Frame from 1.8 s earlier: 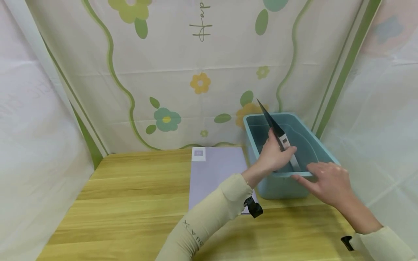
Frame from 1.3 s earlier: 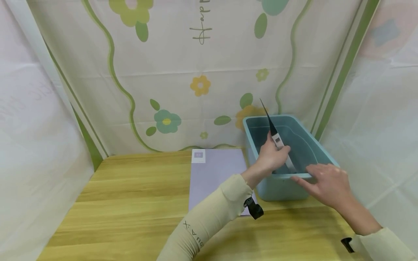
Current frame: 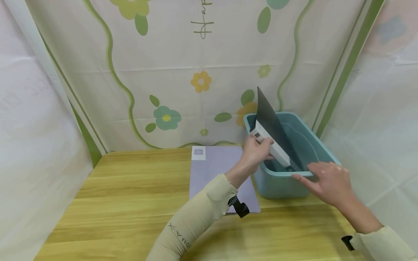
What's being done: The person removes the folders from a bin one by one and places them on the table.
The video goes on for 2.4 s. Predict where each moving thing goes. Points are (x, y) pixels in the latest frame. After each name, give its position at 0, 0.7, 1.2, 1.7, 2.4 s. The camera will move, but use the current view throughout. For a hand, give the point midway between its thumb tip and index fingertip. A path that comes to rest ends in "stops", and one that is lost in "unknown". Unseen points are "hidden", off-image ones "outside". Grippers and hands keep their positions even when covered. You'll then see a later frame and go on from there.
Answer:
black folder with white spine label: (274, 133) (274, 131) (274, 130) (273, 126) (268, 119)
left hand: (272, 137) (269, 137) (268, 137) (267, 136) (257, 134)

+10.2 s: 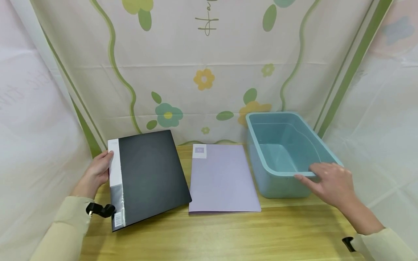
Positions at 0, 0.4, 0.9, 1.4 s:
black folder with white spine label: (148, 179) (144, 183) (150, 187) (156, 189)
left hand: (113, 150) (107, 154) (119, 156) (127, 160)

